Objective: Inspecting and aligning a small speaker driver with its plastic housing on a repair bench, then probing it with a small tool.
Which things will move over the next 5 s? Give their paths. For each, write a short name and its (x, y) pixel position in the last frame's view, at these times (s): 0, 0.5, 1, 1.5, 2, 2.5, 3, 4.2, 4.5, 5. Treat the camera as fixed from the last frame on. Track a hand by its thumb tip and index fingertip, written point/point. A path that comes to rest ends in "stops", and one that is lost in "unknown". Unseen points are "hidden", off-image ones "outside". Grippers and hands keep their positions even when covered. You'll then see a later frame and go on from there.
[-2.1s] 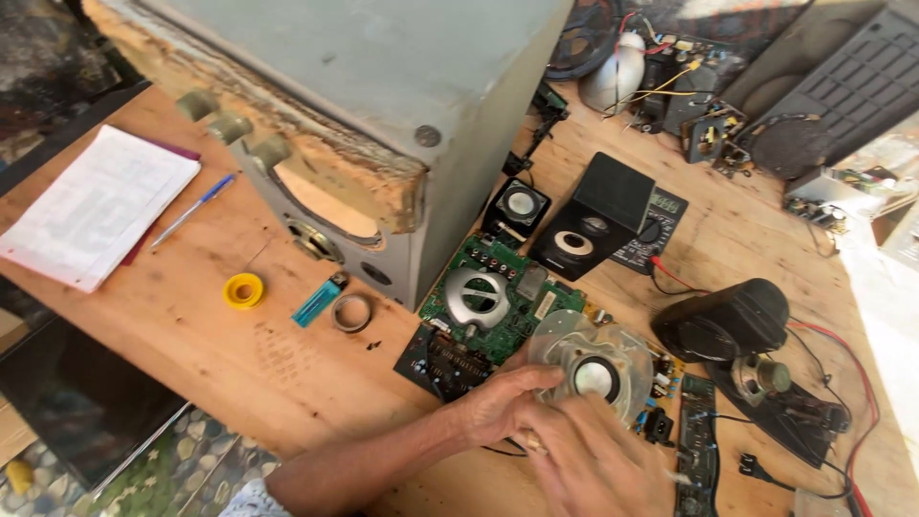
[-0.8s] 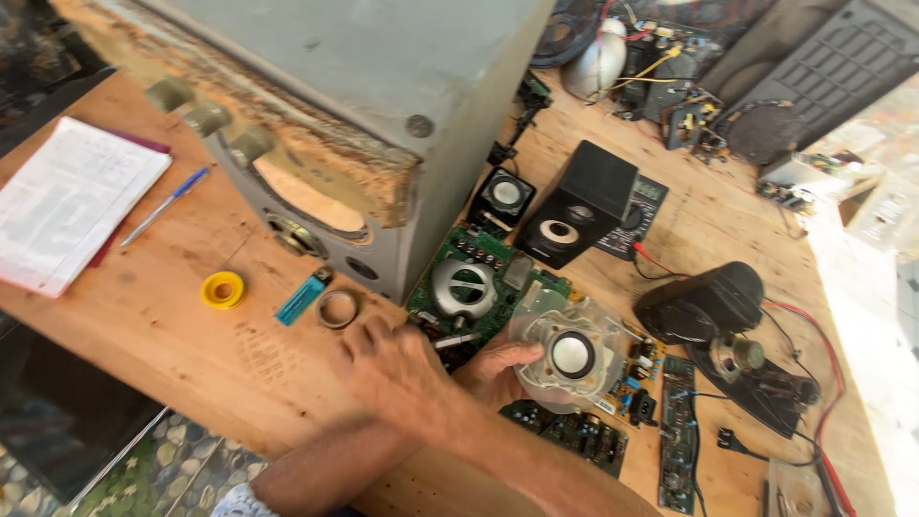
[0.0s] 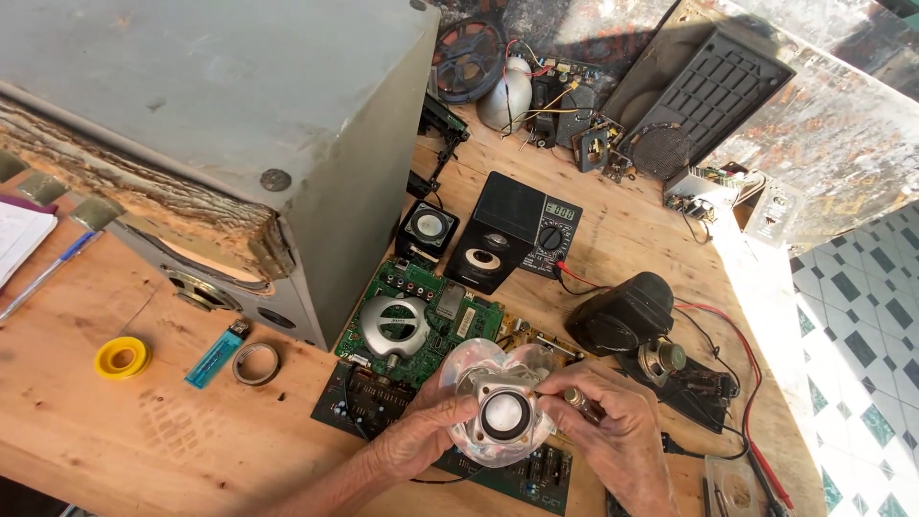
small speaker driver in clear plastic housing: (501, 409) (500, 407) (496, 419) (493, 424) (493, 428) (494, 426) (492, 419) (493, 411) stops
clear-handled screwdriver: (583, 405) (575, 408) (585, 428) (567, 459) (576, 448) (570, 441) (563, 431) (590, 402) (629, 445) (604, 437)
left hand: (479, 399)/(495, 355) (481, 400)/(488, 352) (466, 392)/(487, 358) (466, 396)/(488, 367) (467, 400)/(491, 363) (470, 398)/(488, 362) (471, 399)/(480, 353) (466, 378)/(488, 364) stops
right hand: (537, 403)/(536, 394) (537, 403)/(535, 397) (540, 423)/(539, 411) (527, 428)/(523, 430) (531, 430)/(531, 421) (533, 426)/(527, 417) (534, 419)/(532, 409) (564, 419)/(544, 394) (603, 456)/(591, 413) (594, 456)/(593, 423)

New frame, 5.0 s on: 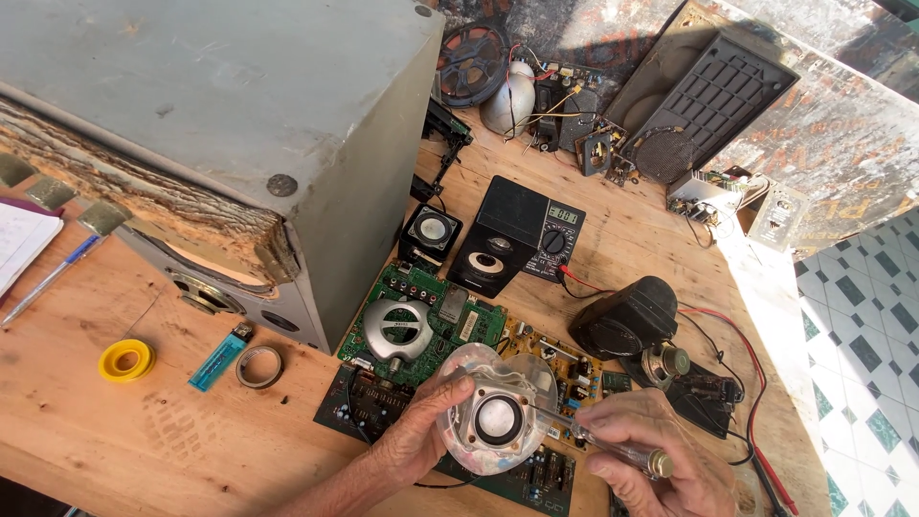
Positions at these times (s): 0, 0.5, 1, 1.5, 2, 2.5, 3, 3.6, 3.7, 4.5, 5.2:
clear-handled screwdriver: (607, 439) (597, 436) (590, 426) (581, 426) (581, 424) (585, 411) (585, 417) (582, 417) (583, 421) (577, 430) (423, 382)
right hand: (597, 458)/(596, 425) (591, 452)/(588, 424) (571, 430)/(614, 393) (582, 436)/(595, 393) (583, 434)/(591, 406) (613, 422)/(605, 386) (586, 426)/(609, 394) (587, 422)/(610, 398) (613, 434)/(605, 400) (580, 440)/(597, 413) (507, 458)/(486, 454)

